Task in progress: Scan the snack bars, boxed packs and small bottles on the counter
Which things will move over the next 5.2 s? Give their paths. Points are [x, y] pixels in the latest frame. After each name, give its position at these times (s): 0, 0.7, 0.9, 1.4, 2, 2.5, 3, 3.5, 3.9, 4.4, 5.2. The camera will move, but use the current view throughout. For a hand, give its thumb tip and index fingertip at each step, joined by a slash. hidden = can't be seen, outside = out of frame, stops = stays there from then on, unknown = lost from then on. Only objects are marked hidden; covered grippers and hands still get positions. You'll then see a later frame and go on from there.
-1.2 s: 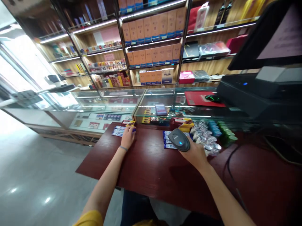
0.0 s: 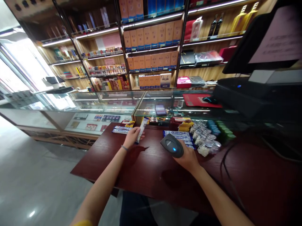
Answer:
gray handheld barcode scanner: [172, 146] [174, 145] [180, 141] [203, 133] [205, 134] [189, 138] [168, 148] [169, 150] [172, 147] [171, 147] [201, 135]
blue and white snack bar: [141, 131] [152, 132] [153, 130] [183, 140] [187, 144] [182, 147] stops
blue and white snack bar: hidden [124, 131] [124, 131] [124, 131] [124, 131] [124, 131] [124, 131] [124, 132] [130, 127] [148, 132] [180, 136]
left hand: [141, 129]/[142, 130] [152, 132]/[153, 131] [152, 132]/[152, 129] [173, 143]/[176, 140] [179, 148]/[183, 145] [141, 131]/[142, 126] [124, 133]/[125, 126] [123, 133]/[125, 130] [132, 126]/[132, 125] [149, 134]/[150, 131] [168, 137]/[171, 134]
right hand: [173, 151]/[174, 140] [176, 150]/[176, 141] [180, 147]/[183, 138] [197, 139]/[205, 130] [199, 139]/[206, 132] [186, 143]/[187, 137] [170, 152]/[167, 147] [172, 153]/[168, 147] [174, 151]/[173, 141] [172, 153]/[172, 144] [194, 141]/[203, 132]

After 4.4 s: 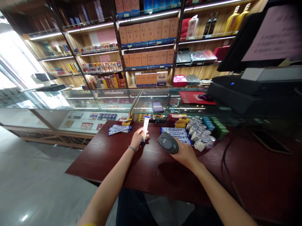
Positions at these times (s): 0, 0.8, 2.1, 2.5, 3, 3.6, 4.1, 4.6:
gray handheld barcode scanner: [168, 143] [197, 131] [177, 137] [160, 146] [165, 145] [163, 146] [185, 134] [204, 130]
blue and white snack bar: [145, 129] [177, 132] hidden hidden hidden hidden hidden hidden
blue and white snack bar: [119, 129] [119, 129] [119, 129] [120, 129] [125, 127] [136, 133] [155, 124] [182, 130]
left hand: [147, 131]/[147, 129] [165, 134]/[168, 131] [123, 129]/[123, 123] [119, 132]/[119, 127] [126, 127]/[125, 126] [137, 132]/[137, 132] [149, 129]/[151, 125] [170, 132]/[174, 131]
right hand: [169, 149]/[169, 140] [191, 136]/[199, 128] [173, 142]/[176, 133] [164, 150]/[162, 144] [166, 150]/[168, 138] [165, 152]/[164, 143] [182, 139]/[187, 132] [196, 134]/[205, 128]

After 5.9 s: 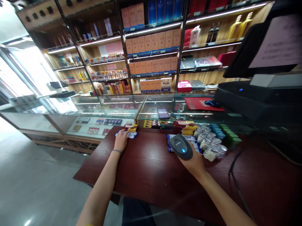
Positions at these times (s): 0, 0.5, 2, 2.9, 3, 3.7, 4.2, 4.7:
gray handheld barcode scanner: [181, 147] [176, 152] [180, 148] [208, 139] [207, 139] [170, 140] [165, 149] [171, 147]
blue and white snack bar: [128, 136] [126, 137] [148, 134] [188, 139] [187, 139] hidden hidden hidden
left hand: [127, 137]/[130, 131] [126, 140]/[126, 135] [147, 137]/[148, 132] [181, 142]/[186, 141] [181, 142]/[185, 141] [131, 135]/[131, 129] [129, 137]/[129, 133] [134, 134]/[134, 135]
right hand: [179, 152]/[181, 143] [176, 155]/[175, 146] [181, 154]/[183, 145] [202, 145]/[211, 139] [202, 144]/[210, 137] [173, 146]/[170, 139] [171, 153]/[167, 146] [174, 153]/[171, 145]

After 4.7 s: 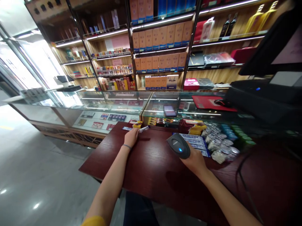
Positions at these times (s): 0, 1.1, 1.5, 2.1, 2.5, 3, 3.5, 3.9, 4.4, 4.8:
gray handheld barcode scanner: [178, 146] [193, 138] [228, 132] [242, 132] [224, 133] [179, 144] [178, 146] [179, 145] [174, 147] [174, 147]
blue and white snack bar: [141, 130] [160, 127] [197, 143] [202, 148] [199, 149] hidden hidden hidden hidden hidden
blue and white snack bar: [127, 129] [127, 129] [127, 129] [127, 129] [127, 129] [127, 129] [138, 132] [140, 132] [151, 136] [150, 134]
left hand: [139, 130]/[139, 132] [157, 132]/[157, 127] [186, 146]/[189, 144] [193, 153]/[197, 151] [170, 138]/[172, 133] [134, 131]/[134, 127] [134, 134]/[136, 131] [137, 132]/[138, 133] [151, 134]/[152, 135] [150, 134]/[151, 133]
right hand: [181, 153]/[179, 144] [192, 144]/[194, 134] [220, 138]/[225, 129] [232, 138]/[238, 128] [216, 138]/[221, 129] [180, 151]/[179, 142] [179, 151]/[178, 143] [179, 151]/[179, 142] [176, 154]/[176, 144] [177, 154]/[177, 144]

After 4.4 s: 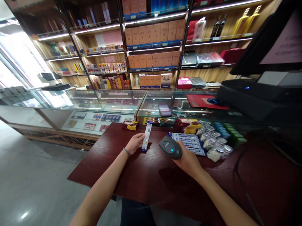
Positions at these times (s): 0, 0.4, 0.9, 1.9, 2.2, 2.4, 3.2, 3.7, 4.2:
gray handheld barcode scanner: [170, 148] [171, 147] [209, 132] [230, 131] [219, 131] [201, 133] [182, 142] [178, 145] [173, 148]
blue and white snack bar: [147, 137] [146, 135] [172, 131] [187, 138] [185, 136] stops
red and yellow boxed pack: [131, 123] [131, 123] [131, 123] [131, 123] [131, 123] [131, 123] [131, 124] [140, 123] [144, 125]
left hand: [147, 135]/[148, 136] [145, 135]/[147, 134] [167, 136]/[168, 133] [186, 147]/[190, 144] [169, 136]/[172, 133] [147, 129]/[150, 125] [132, 129]/[136, 125] [138, 125]/[137, 126] [142, 128]/[141, 126]
right hand: [173, 155]/[173, 145] [174, 155]/[173, 145] [202, 139]/[208, 129] [221, 135]/[226, 128] [209, 136]/[212, 129] [194, 139]/[197, 131] [178, 147]/[180, 136] [177, 151]/[179, 140] [175, 156]/[173, 146]

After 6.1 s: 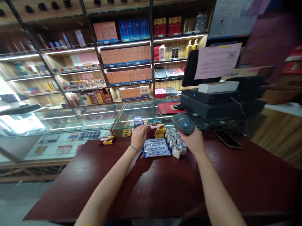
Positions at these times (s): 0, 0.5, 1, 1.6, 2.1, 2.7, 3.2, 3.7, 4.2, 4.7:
gray handheld barcode scanner: [183, 124] [151, 132] [137, 150] [139, 145] [138, 149] [157, 126] [189, 112] [195, 111] [184, 113] [146, 135]
red and yellow boxed pack: [107, 139] [107, 139] [108, 139] [115, 138] [119, 141] [125, 135] [156, 125] stops
left hand: [147, 131]/[147, 127] [112, 139]/[110, 135] [114, 144]/[113, 138] [109, 139]/[111, 138] [114, 142]/[114, 140] [122, 136]/[121, 136] [154, 125]/[152, 124] [161, 128]/[159, 125] [151, 130]/[151, 127] [116, 142]/[115, 138]
right hand: [178, 130]/[183, 124] [154, 136]/[154, 130] [140, 154]/[137, 150] [140, 153]/[138, 145] [140, 156]/[138, 147] [156, 133]/[155, 125] [182, 120]/[189, 126] [187, 118]/[194, 126] [177, 121]/[183, 125] [146, 143]/[145, 136]

